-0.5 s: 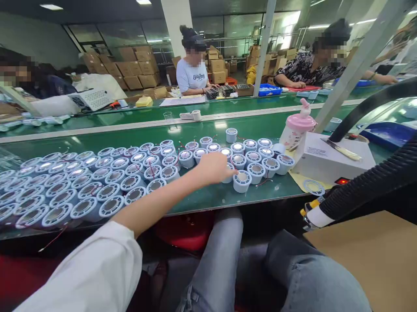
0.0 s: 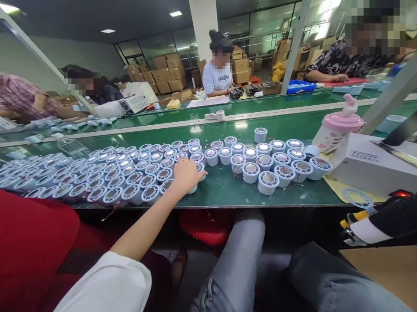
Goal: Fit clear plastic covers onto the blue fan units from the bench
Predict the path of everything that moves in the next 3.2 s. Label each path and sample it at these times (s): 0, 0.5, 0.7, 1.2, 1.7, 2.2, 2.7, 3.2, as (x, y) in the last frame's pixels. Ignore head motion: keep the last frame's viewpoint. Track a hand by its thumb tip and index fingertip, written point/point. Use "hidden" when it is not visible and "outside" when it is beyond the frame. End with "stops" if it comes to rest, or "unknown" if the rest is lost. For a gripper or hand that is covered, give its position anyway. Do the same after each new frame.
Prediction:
blue fan unit: (190, 183) (238, 206) (265, 264) (291, 268) (296, 269) (299, 277) (301, 282) (303, 286)
clear plastic cover: hidden (312, 291) (298, 262) (313, 287) (312, 282) (316, 288) (314, 291) (316, 295)
left hand: (205, 171)/(195, 170) (245, 200)/(237, 201) (283, 249)/(279, 265) (301, 307)/(308, 260) (300, 295)/(303, 249) outside/(311, 257) outside/(315, 264) outside/(317, 269)

